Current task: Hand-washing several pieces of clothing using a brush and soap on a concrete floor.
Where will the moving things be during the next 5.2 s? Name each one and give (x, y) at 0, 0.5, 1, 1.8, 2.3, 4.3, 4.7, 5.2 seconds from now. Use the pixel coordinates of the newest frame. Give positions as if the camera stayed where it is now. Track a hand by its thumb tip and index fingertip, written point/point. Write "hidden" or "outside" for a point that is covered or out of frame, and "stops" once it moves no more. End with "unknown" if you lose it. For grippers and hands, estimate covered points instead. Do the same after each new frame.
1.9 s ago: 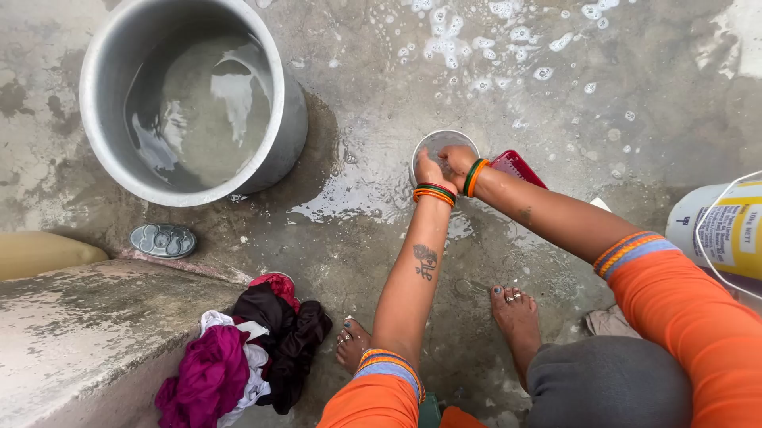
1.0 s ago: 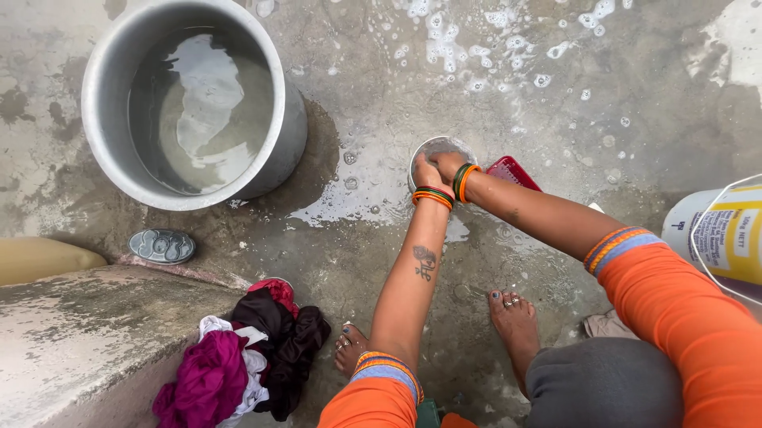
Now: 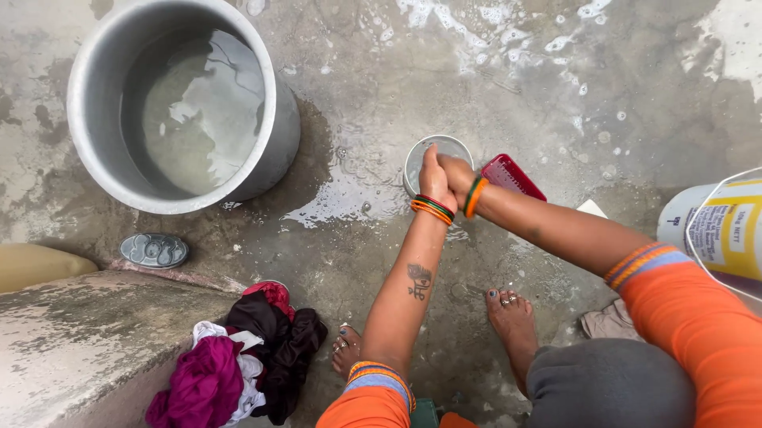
left hand: (429, 141)/(446, 148) (468, 114)/(464, 75) (761, 358)/(698, 260) unknown
right hand: (434, 154)/(424, 162) (458, 98)/(429, 81) (518, 50)/(518, 35) unknown

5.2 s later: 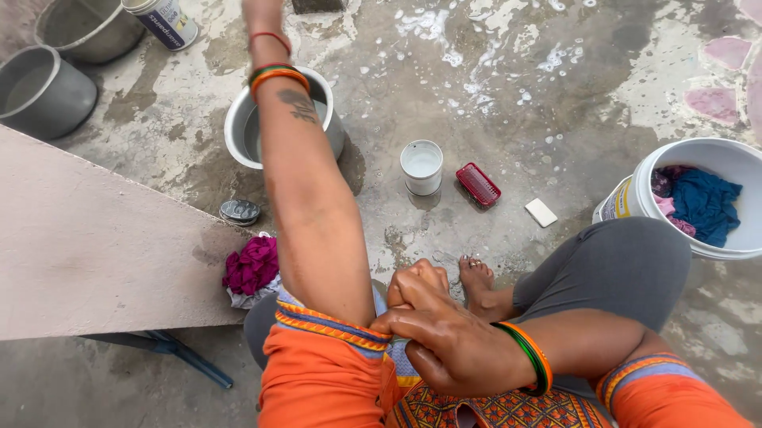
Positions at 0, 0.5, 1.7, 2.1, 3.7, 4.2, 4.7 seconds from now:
small white plastic tub: (421, 166) (421, 166) (524, 160) (540, 148) stops
red scrub brush: (477, 184) (477, 184) (537, 258) (540, 246) stops
blue shorts with white stripes: (705, 204) (705, 204) (705, 204) (671, 212) (638, 238) (647, 238) (631, 108)
right hand: (410, 344)/(372, 332) (485, 274)/(435, 251) (549, 271)/(554, 259) (649, 227)/(681, 215) (619, 262)/(633, 248) (641, 254)/(647, 251) (625, 108)/(623, 93)

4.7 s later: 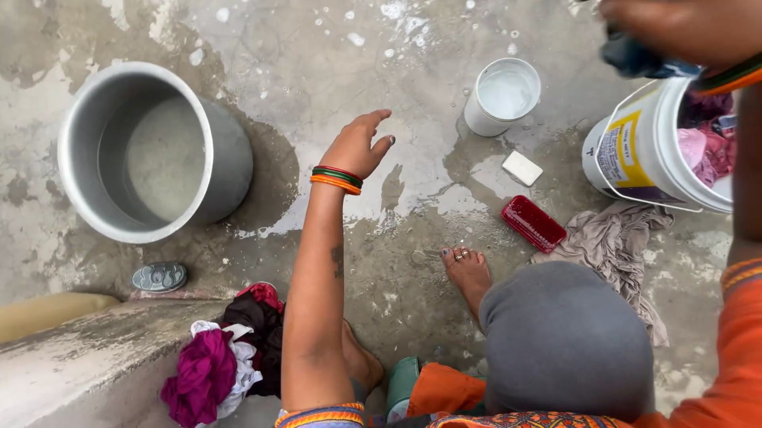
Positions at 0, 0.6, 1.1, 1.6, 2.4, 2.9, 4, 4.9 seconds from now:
white soap bar: (522, 168) (522, 168) (522, 168) (522, 168) (523, 190) (450, 178) (367, 174) (413, 121)
blue shorts with white stripes: (643, 56) (375, 141) (375, 142) (369, 126) (392, 131) (396, 153) (402, 153) (400, 159)
left hand: (393, 141)/(389, 113) (402, 185)/(385, 170) (395, 177)/(377, 172) (317, 138)/(317, 122) (418, 203)/(414, 175) (418, 238)/(415, 219) (427, 246)/(418, 223) (423, 249)/(417, 226)
right hand: (628, 47)/(623, 13) (420, 135)/(408, 126) (422, 138)/(421, 133) (430, 83)/(417, 72) (523, 203)/(524, 174) (455, 193)/(442, 170) (372, 191)/(355, 179) (408, 136)/(401, 119)

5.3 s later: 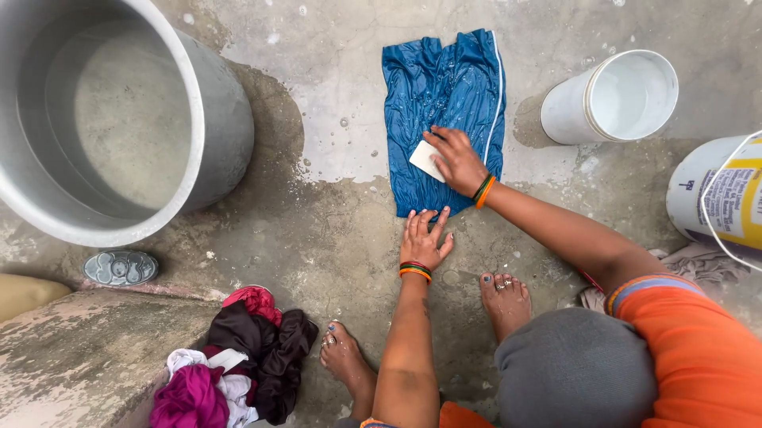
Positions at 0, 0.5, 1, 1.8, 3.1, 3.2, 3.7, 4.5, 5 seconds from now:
red scrub brush: (589, 281) (589, 281) (589, 281) (472, 87) (411, 134) (408, 59) (475, 45) (523, 133) (476, 58)
white soap bar: (429, 160) (409, 120) (577, 167) stops
blue shorts with white stripes: (444, 120) (443, 122) (442, 122) (442, 124) (444, 112) (437, 123) (437, 122) (419, 132) (419, 137)
left hand: (450, 232)/(448, 205) (448, 233)/(443, 202) (450, 234)/(443, 202) (446, 230)/(441, 200) (444, 225)/(441, 199) (440, 225)/(438, 199) (433, 198)/(436, 189) (470, 154)/(473, 149) (468, 209)/(469, 188)
right hand: (436, 156)/(423, 136) (404, 137)/(389, 118) (542, 246)/(570, 202) (457, 116)/(431, 91) (407, 163)/(381, 143) (395, 83)/(378, 54) (452, 73)/(442, 36) (503, 153)/(515, 114) (447, 87)/(437, 54)

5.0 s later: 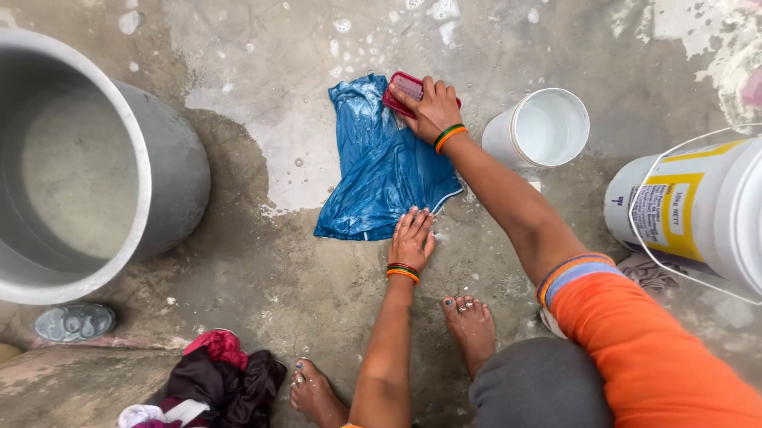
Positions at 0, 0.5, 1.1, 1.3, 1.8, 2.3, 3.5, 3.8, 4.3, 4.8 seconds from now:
red scrub brush: (417, 97) (429, 125) (462, 180) (459, 181) (453, 185) (362, 140) (464, 186) stops
blue shorts with white stripes: (383, 166) (380, 173) (381, 156) (370, 152) (357, 153) (363, 177) (399, 172) (376, 171) (361, 181) (361, 32)
left hand: (435, 232)/(434, 213) (425, 199)/(421, 192) (413, 140)/(408, 136) (338, 121)/(335, 116) (385, 137)/(368, 122) (401, 202)/(397, 184) (397, 160)/(394, 156) (354, 192)/(329, 175) (377, 202)/(327, 159) (315, 93)/(325, 50)
right hand: (404, 119)/(391, 91) (414, 144)/(404, 114) (455, 201)/(449, 167) (454, 204)/(447, 170) (457, 207)/(444, 176) (370, 172)/(348, 149) (408, 221)/(411, 167) (407, 149)/(408, 147) (368, 183)/(352, 175) outside

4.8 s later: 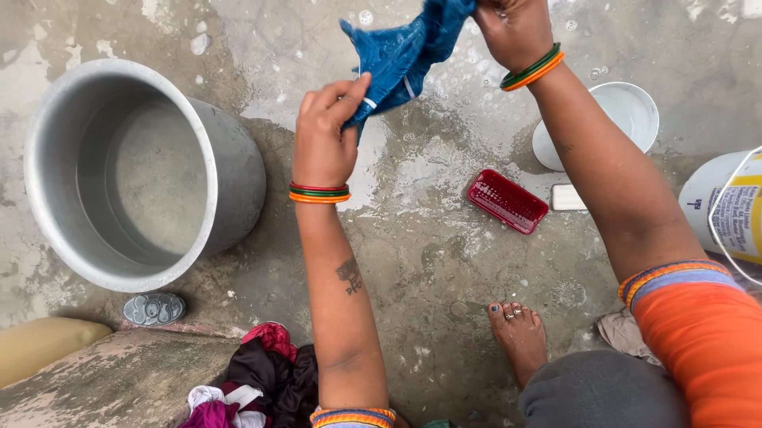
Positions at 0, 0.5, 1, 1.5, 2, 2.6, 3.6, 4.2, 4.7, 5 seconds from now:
red scrub brush: (507, 201) (507, 201) (507, 201) (507, 201) (507, 201) (507, 201) (507, 201) (507, 201) (507, 201) (487, 263)
white soap bar: (568, 197) (568, 197) (568, 197) (568, 197) (568, 197) (572, 195) (401, 196) (433, 153) (567, 193) (597, 207)
blue shorts with white stripes: (402, 53) (415, 114) (401, 166) (403, 140) (427, 109) (421, 116) (424, 144) (432, 153) stops
left hand: (360, 117)/(370, 77) (409, 177)/(417, 164) (385, 169)/(380, 155) (313, 146)/(315, 141) (425, 204)/(424, 182) (495, 227)/(510, 192) (452, 257)/(440, 230) stops
right hand: (461, 4)/(452, 9) (446, 179)/(453, 136) (426, 163)/(423, 139) (465, 85)/(440, 76) (492, 172)/(487, 145) (572, 218)/(564, 180) (409, 208)/(390, 198) (430, 167)/(424, 148) (557, 205)/(551, 187) (526, 239)/(547, 198)

